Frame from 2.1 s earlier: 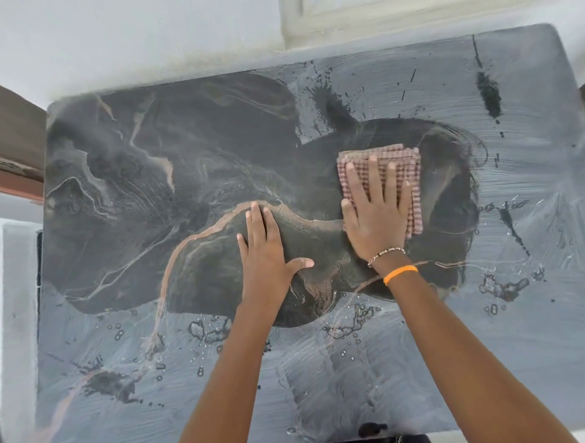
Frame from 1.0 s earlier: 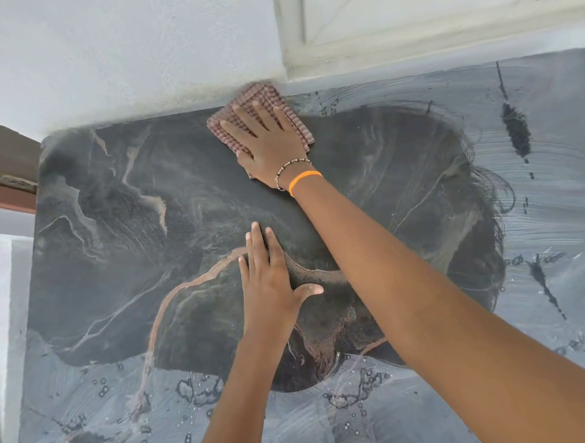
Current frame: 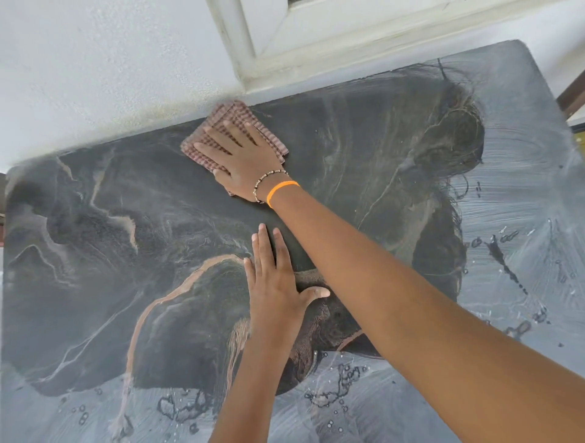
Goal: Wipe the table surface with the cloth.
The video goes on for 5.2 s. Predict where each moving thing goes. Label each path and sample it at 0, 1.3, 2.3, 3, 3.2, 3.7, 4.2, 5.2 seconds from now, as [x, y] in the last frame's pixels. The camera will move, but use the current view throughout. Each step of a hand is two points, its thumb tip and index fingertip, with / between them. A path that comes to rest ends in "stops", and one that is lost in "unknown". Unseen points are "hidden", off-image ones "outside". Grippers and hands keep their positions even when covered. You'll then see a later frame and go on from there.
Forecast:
red checkered cloth: [233, 141] [434, 189] outside [552, 186] outside [471, 155] [565, 165] [537, 84]
left hand: [327, 278]/[274, 223] [349, 350]/[286, 277] [473, 334]/[417, 255] [501, 311]/[431, 238] [502, 306]/[431, 237] [500, 273]/[432, 213] [503, 257]/[430, 197] [491, 251]/[432, 192]
right hand: [218, 173]/[201, 146] [409, 205]/[407, 171] [565, 271]/[562, 230] [517, 207]/[512, 172] [581, 230]/outside [445, 183]/[429, 150] [514, 170]/[530, 133] [508, 92]/[516, 55]

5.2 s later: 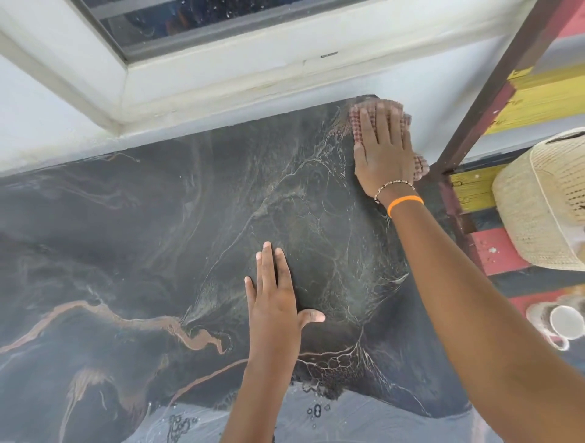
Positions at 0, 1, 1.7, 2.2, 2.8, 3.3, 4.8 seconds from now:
red checkered cloth: [386, 137] [409, 285] [253, 418] outside outside outside outside
left hand: [325, 301]/[273, 242] [301, 430]/[245, 340] outside outside outside outside outside
right hand: [361, 144]/[367, 110] [381, 291]/[390, 252] outside/[229, 394] outside/[146, 437] outside outside outside

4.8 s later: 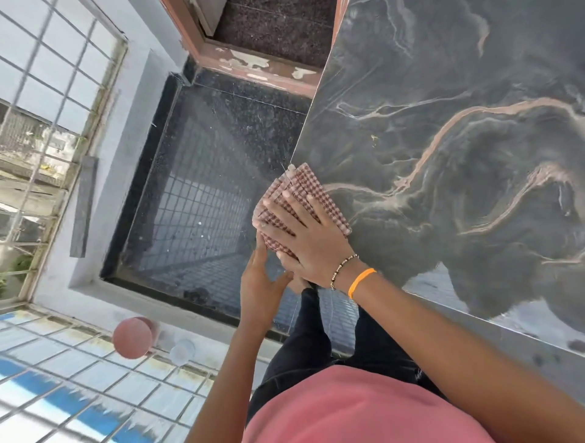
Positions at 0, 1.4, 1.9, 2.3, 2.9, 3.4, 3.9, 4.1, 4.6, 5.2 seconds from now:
red checkered cloth: [300, 209] [543, 289] [467, 267] outside [562, 309] outside outside outside outside outside
left hand: [296, 269]/[264, 225] [404, 297]/[402, 259] [411, 298]/[416, 260] [492, 322]/[499, 288] [499, 335]/[513, 291] outside outside outside outside outside
right hand: [284, 252]/[264, 223] [510, 302]/[515, 267] [427, 289]/[430, 254] outside [524, 329]/[528, 291] outside outside outside outside outside

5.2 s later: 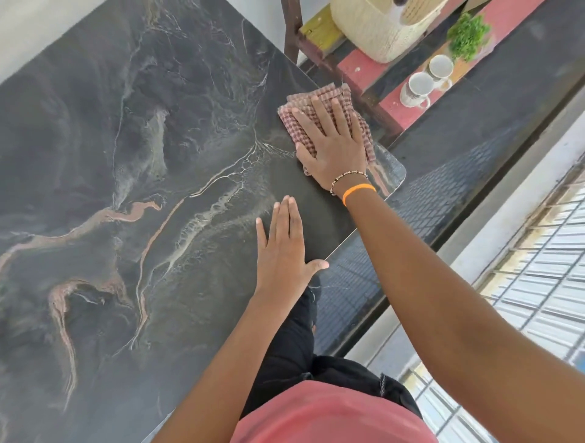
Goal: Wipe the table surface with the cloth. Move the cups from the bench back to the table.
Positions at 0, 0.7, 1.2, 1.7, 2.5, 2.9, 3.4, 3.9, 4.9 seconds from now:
red checkered cloth: [326, 125] [336, 216] [394, 166] [439, 109] outside outside outside outside outside
left hand: [328, 257]/[289, 196] [303, 251]/[290, 195] [323, 223]/[323, 186] [400, 120]/[388, 105] [407, 13]/outside outside outside [367, 13]/outside [435, 92]/[433, 95]
right hand: [301, 147]/[299, 114] [306, 252]/[304, 217] [400, 198]/[378, 176] [443, 116]/[441, 94] [440, 0]/outside outside outside outside/[370, 1] [446, 90]/[442, 91]

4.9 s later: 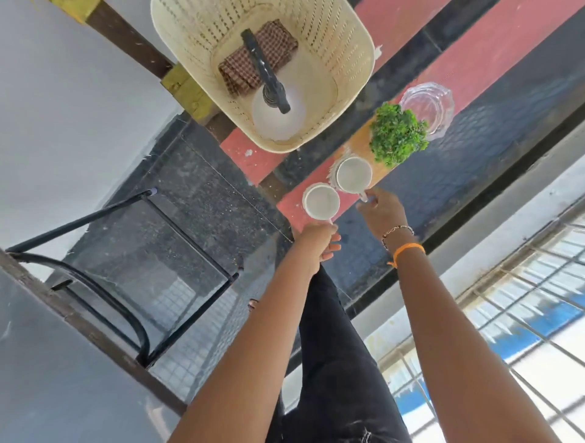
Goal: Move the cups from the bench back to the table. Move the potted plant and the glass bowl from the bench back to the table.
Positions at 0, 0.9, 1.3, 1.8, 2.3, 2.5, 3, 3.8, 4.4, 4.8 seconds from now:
white patterned cup: [321, 202] [174, 262] outside outside outside outside outside outside hidden hidden
white patterned cup: [352, 174] [223, 230] outside outside outside outside outside outside hidden hidden
left hand: [334, 227]/[335, 226] [187, 273]/[202, 293] outside outside outside outside outside outside outside outside
right hand: [362, 204]/[362, 195] [247, 229]/[258, 260] outside outside outside outside outside outside outside outside

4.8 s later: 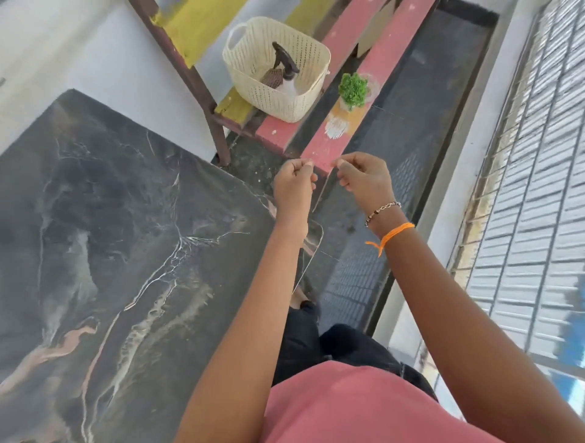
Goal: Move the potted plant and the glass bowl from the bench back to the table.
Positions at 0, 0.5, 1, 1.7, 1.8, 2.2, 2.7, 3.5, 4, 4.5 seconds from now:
small green potted plant: [353, 90] [353, 90] [353, 90] [353, 88] [354, 87] [339, 65] [166, 145] outside outside outside
clear glass bowl: [368, 89] [368, 89] [368, 89] [369, 86] [373, 87] [367, 62] [215, 117] [72, 166] [61, 156] [49, 150]
left hand: [307, 166]/[313, 166] [342, 99]/[347, 101] [361, 108]/[331, 99] [350, 105]/[343, 95] [353, 103]/[345, 95] [348, 87]/[331, 79] [193, 164]/[168, 165] [38, 226]/[18, 217] [26, 216]/[14, 206] [31, 208]/[7, 202]
right hand: [340, 166]/[330, 170] [379, 95]/[372, 97] [378, 93]/[380, 89] [377, 95]/[384, 92] [381, 96]/[388, 95] [378, 72]/[390, 72] [231, 117]/[248, 112] [93, 176]/[98, 172] [83, 166]/[88, 162] [71, 163]/[68, 162]

